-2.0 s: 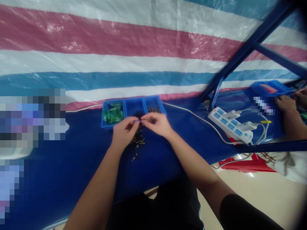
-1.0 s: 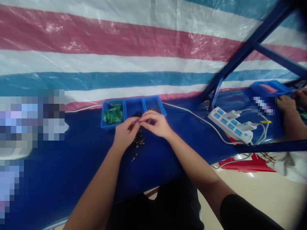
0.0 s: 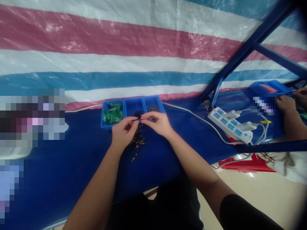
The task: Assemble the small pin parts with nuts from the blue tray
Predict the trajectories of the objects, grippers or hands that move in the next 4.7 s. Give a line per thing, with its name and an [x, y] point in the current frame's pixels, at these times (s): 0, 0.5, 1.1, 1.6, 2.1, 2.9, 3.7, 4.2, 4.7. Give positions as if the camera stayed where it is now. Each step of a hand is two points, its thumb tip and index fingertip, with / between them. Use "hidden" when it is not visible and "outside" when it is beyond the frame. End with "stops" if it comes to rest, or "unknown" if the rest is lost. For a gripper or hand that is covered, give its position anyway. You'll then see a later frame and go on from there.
small black and brass pin: hidden hidden hidden [144, 127] [145, 127] [143, 118] stops
right hand: [141, 122]/[141, 117] [141, 121]/[141, 120] [141, 120]/[140, 115] [146, 128]/[141, 127] [147, 129]/[144, 129] [142, 121]/[144, 118] [141, 124]/[140, 118] stops

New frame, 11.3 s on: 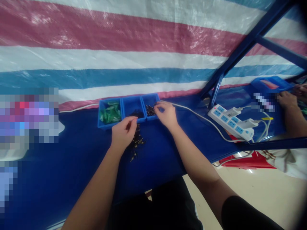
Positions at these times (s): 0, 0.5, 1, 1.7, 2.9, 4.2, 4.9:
left hand: [135, 122]/[136, 119] [129, 119]/[130, 117] [131, 120]/[133, 118] [138, 122]/[140, 121] [140, 125]/[139, 122] [135, 122]/[136, 121] [137, 123]/[137, 121]
right hand: [156, 108]/[154, 109] [144, 131]/[138, 130] [142, 131]/[141, 131] [145, 130]/[141, 130] [143, 119]/[147, 121] [142, 122]/[141, 119] [142, 122]/[141, 119]

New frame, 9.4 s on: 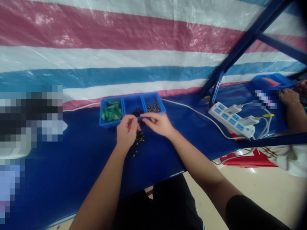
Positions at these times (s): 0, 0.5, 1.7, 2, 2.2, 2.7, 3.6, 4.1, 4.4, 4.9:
small black and brass pin: hidden hidden hidden hidden hidden hidden [155, 110] [156, 110] [152, 116] [153, 119]
small black nut: [138, 118] [141, 117] [141, 117] [140, 117] [141, 117] [141, 118] [130, 115] [134, 114] [144, 119] [141, 120]
left hand: [137, 119]/[137, 120] [139, 121]/[138, 118] [139, 120]/[138, 117] [138, 120]/[138, 118] [139, 120]/[139, 117] [139, 121]/[139, 118] [131, 117]/[130, 115] [135, 119]/[133, 113] [143, 122]/[142, 117] [141, 122]/[141, 119]
right hand: [144, 120]/[141, 116] [145, 119]/[142, 116] [144, 119]/[142, 116] [143, 120]/[142, 116] [144, 120]/[142, 117] [144, 119]/[143, 118] [156, 115]/[150, 108] [152, 113]/[153, 102] [144, 116]/[145, 103] [143, 120]/[138, 111]

